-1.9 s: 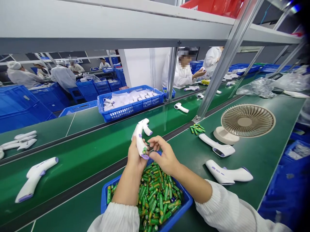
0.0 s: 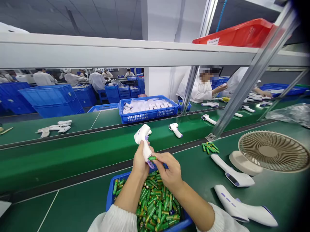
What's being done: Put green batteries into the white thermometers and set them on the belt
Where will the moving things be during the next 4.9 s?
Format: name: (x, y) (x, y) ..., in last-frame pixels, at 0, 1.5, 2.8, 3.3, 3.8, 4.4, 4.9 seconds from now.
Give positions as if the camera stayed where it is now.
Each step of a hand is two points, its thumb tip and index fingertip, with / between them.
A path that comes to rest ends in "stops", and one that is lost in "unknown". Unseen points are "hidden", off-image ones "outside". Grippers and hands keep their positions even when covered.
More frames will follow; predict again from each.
white and purple thermometer: (144, 142) (116, 149) (121, 155) (122, 143) (134, 135) stops
white and purple thermometer: hidden outside outside outside (28, 161) (86, 140) (125, 143)
left hand: (144, 140)/(149, 143) (134, 142)/(140, 144) (146, 145)/(149, 154) (142, 137)/(140, 142) unknown
right hand: (157, 161)/(154, 157) (154, 165)/(149, 159) (152, 155)/(149, 154) (151, 157)/(148, 160) (141, 186)/(142, 184) (141, 186)/(145, 188) (152, 159)/(160, 169)

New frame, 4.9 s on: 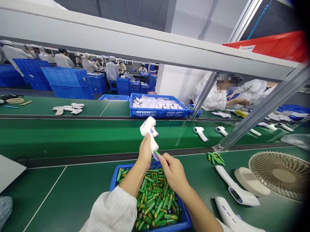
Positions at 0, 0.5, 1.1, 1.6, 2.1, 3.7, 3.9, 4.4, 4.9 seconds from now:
white and purple thermometer: (150, 134) (133, 137) (144, 134) (147, 136) (150, 138) hidden (154, 126) hidden hidden
white and purple thermometer: (232, 218) (232, 218) (232, 218) (232, 218) (232, 218) (232, 218) (238, 219) (161, 136) (155, 138)
left hand: (150, 131)/(155, 136) (137, 134)/(143, 137) (150, 133)/(154, 136) (152, 135)/(156, 140) (154, 137)/(157, 145) unknown
right hand: (159, 156)/(165, 167) (150, 178)/(149, 179) (158, 152)/(161, 155) (156, 153)/(161, 156) (158, 145)/(160, 148) unknown

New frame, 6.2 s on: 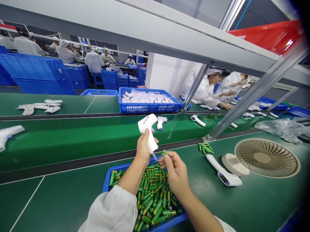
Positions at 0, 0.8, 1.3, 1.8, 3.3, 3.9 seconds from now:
white and purple thermometer: (149, 131) (147, 136) (150, 135) (152, 137) (148, 125) (148, 125)
white and purple thermometer: (9, 135) (9, 135) (9, 135) (9, 135) (85, 122) (152, 128)
left hand: (148, 128)/(154, 131) (144, 131)/(152, 135) (147, 130)/(155, 135) (150, 133)/(157, 138) (90, 123)/(89, 124) (149, 132)/(150, 133)
right hand: (165, 157)/(161, 157) (152, 173)/(154, 174) (158, 155)/(156, 150) (162, 153)/(156, 148) (140, 180)/(142, 181) (154, 156)/(156, 165)

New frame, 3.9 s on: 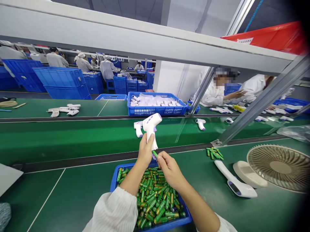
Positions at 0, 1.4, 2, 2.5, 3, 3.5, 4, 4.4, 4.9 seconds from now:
white and purple thermometer: (152, 129) (145, 138) (146, 139) (154, 136) (138, 127) (152, 127) stops
white and purple thermometer: (234, 182) (234, 182) (234, 182) (234, 182) (227, 172) (193, 150) (150, 129) (151, 131) (158, 139)
green battery: hidden hidden hidden hidden hidden hidden hidden (161, 165) (162, 153)
left hand: (153, 134)/(154, 135) (152, 134)/(155, 142) (153, 137)/(157, 144) (153, 136)/(154, 143) (148, 132)/(146, 129) (186, 146)/(194, 159) (151, 127)/(154, 130) (150, 129)/(157, 134) (157, 136)/(162, 142)
right hand: (157, 157)/(159, 166) (162, 150)/(160, 145) (156, 155)/(157, 142) (158, 151)/(157, 145) (224, 174)/(226, 166) (195, 159)/(201, 150) (157, 173)/(157, 173) (159, 165)/(157, 164) (165, 152)/(158, 149)

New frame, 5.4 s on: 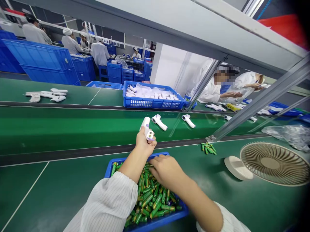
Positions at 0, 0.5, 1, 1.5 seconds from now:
white and purple thermometer: (148, 130) (149, 129) (153, 131) (158, 132)
green battery: hidden (163, 152) (157, 140) hidden
left hand: (145, 127)/(150, 130) (147, 125)/(153, 130) (151, 127)/(157, 134) (156, 129)/(160, 137)
right hand: (153, 166)/(152, 166) (164, 156)/(158, 149) (164, 146)/(157, 141) (162, 142)/(160, 138)

